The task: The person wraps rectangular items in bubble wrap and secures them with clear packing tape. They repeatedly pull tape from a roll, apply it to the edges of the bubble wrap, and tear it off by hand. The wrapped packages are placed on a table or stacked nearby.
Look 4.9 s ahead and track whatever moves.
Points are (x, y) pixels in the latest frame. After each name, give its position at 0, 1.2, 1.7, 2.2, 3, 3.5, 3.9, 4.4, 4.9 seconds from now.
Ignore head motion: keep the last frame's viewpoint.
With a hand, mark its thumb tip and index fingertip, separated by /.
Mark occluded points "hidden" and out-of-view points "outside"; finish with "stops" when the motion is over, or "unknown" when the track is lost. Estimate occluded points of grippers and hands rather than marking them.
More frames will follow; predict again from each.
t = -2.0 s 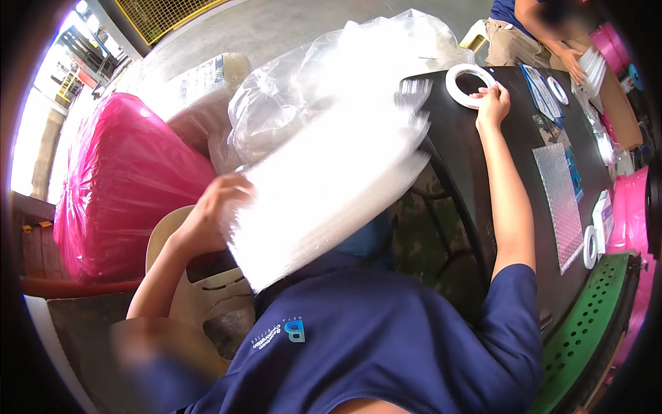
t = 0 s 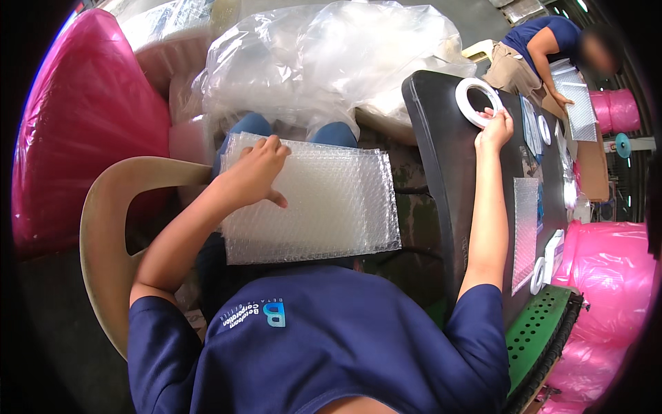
white tape roll: (479, 102) (392, 237) (377, 258) (374, 268) stops
stack of bubble wrap pouches: (310, 202) (306, 184) stops
left hand: (280, 204)/(286, 151) (343, 129)/(344, 139) (336, 134)/(337, 127) (336, 145)/(336, 140) (336, 144)/(333, 140) (336, 144)/(334, 141) (335, 144)/(333, 140) (334, 145)/(327, 125) (351, 208)/(358, 202)
right hand: (499, 110)/(497, 105) (410, 260)/(416, 234) (382, 266)/(375, 241) (371, 268)/(367, 248) (371, 262)/(374, 243) stops

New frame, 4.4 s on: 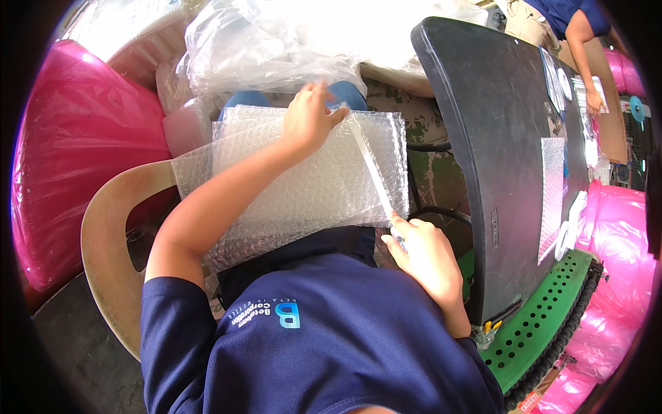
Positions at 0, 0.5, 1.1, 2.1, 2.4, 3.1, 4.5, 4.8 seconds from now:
white tape roll: (399, 242) (400, 244) (405, 225) (383, 226) (400, 217) (385, 250) (361, 221) (352, 232)
clear bubble wrap pouch: (286, 185) (286, 185) (281, 183) (279, 180) (286, 169) (354, 99) (482, 112) (482, 112)
left hand: (340, 108)/(329, 87) (367, 179)/(373, 172) (374, 203)/(376, 196) (365, 204)/(366, 196) (357, 226)/(370, 207) (343, 51)/(358, 44) (353, 197)/(350, 208) (338, 231)/(338, 225)
right hand: (390, 239)/(394, 213) (390, 242)/(394, 217) (406, 208)/(406, 196) (395, 195)/(396, 199) (410, 191)/(410, 190) (378, 225)/(382, 187) (349, 206)/(361, 174) (331, 242)/(346, 196)

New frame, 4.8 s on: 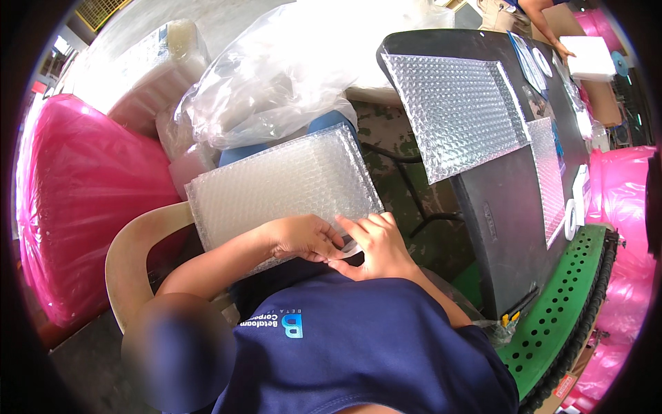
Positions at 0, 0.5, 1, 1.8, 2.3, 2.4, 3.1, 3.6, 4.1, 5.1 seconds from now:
white tape roll: (354, 249) (390, 246) (385, 245) (388, 250) (389, 247) (389, 247) (387, 246) (386, 246) (389, 229) (382, 213)
left hand: (340, 250)/(341, 245) (321, 164)/(321, 150) (338, 133)/(344, 118) (336, 131)/(343, 104) (335, 129)/(343, 102) (334, 129)/(342, 102) (334, 129)/(343, 101) (331, 126)/(331, 91) (359, 216)/(362, 208) (362, 208)/(363, 206)
right hand: (335, 261)/(342, 217) (380, 249)/(376, 224) (379, 248)/(374, 221) (375, 250)/(374, 215) (377, 247)/(376, 211) (377, 246)/(376, 210) unknown

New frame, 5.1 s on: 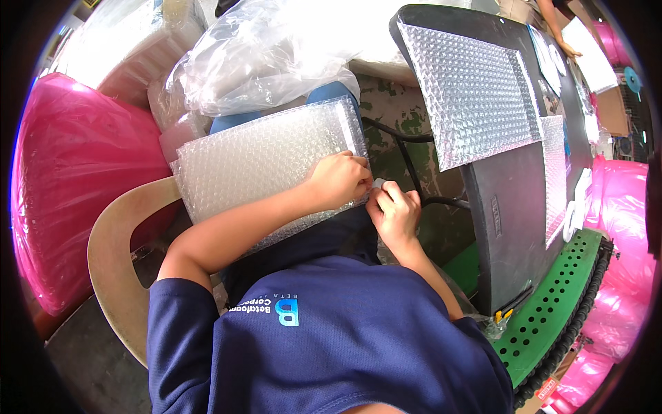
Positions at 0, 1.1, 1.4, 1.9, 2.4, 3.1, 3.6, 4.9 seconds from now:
white tape roll: (382, 194) (376, 210) (372, 208) (391, 229) (397, 264) (267, 181) (213, 165) (358, 193)
clear bubble wrap pouch: (273, 172) (258, 151) (425, 81) (462, 104) stops
left hand: (361, 187)/(362, 184) (221, 138)/(228, 112) (475, 41)/(474, 30) (404, 276)/(459, 242) (384, 248)/(386, 236) (267, 175)/(253, 154) (208, 159)/(192, 142) (299, 144)/(292, 104)
right hand: (372, 198)/(374, 194) (372, 212)/(365, 176) (367, 211)/(359, 177) (384, 243)/(378, 203) (413, 290)/(402, 222) (520, 286)/(526, 290) (634, 139)/(632, 141) (367, 202)/(360, 170)

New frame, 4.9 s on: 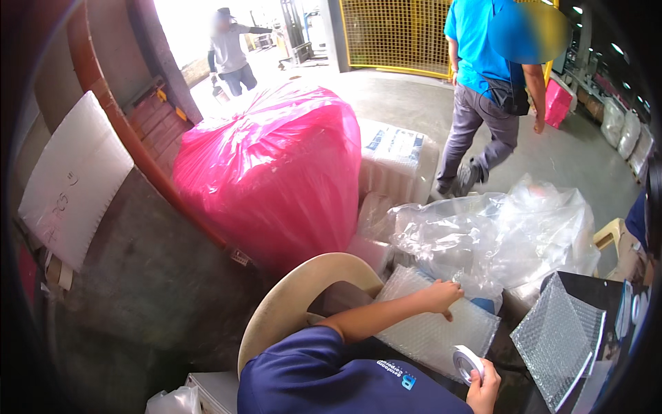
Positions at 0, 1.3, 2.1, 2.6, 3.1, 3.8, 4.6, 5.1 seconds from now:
white tape roll: (469, 365) (476, 376) (466, 382) (465, 381) (464, 373) hidden hidden hidden
clear bubble wrap pouch: (434, 326) (415, 328) stops
large pink plastic bag: (274, 176) (274, 176) (274, 176) (274, 176) (274, 176) (274, 176) (292, 158) (297, 153)
left hand: (447, 321)/(460, 295) (471, 289)/(470, 285) (456, 293)/(459, 274) (454, 292)/(457, 273) (453, 289)/(457, 273) (473, 289)/(474, 265) (242, 167)/(261, 177) (266, 136)/(274, 150)
right hand: (471, 372)/(479, 354) (473, 376)/(478, 361) (459, 381)/(466, 368) (459, 376)/(466, 364) (460, 373)/(467, 363) (463, 365)/(466, 363) (467, 361)/(472, 358) (476, 354)/(484, 350)

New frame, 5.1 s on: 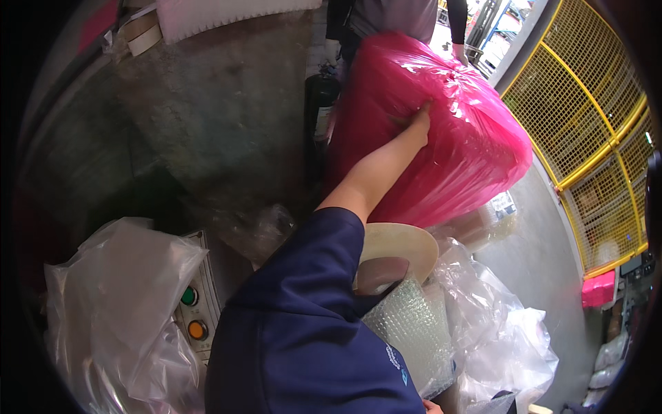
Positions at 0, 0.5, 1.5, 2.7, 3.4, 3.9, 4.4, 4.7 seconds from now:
clear bubble wrap pouch: (409, 339) (409, 339) (395, 343) (396, 338) (396, 338) (394, 335) (503, 292) outside
large pink plastic bag: (426, 129) (409, 139) stops
left hand: (430, 98)/(419, 111) (458, 103)/(439, 75) (396, 403)/(406, 404) (397, 403)/(399, 402) (399, 401)/(400, 401) (378, 396)/(407, 399) (492, 331)/(512, 327) outside
right hand: (418, 400)/(421, 401) (407, 413)/(410, 411) outside (394, 408)/(400, 411) (392, 406)/(390, 410) outside (390, 412)/(403, 405) (396, 403)/(407, 401)

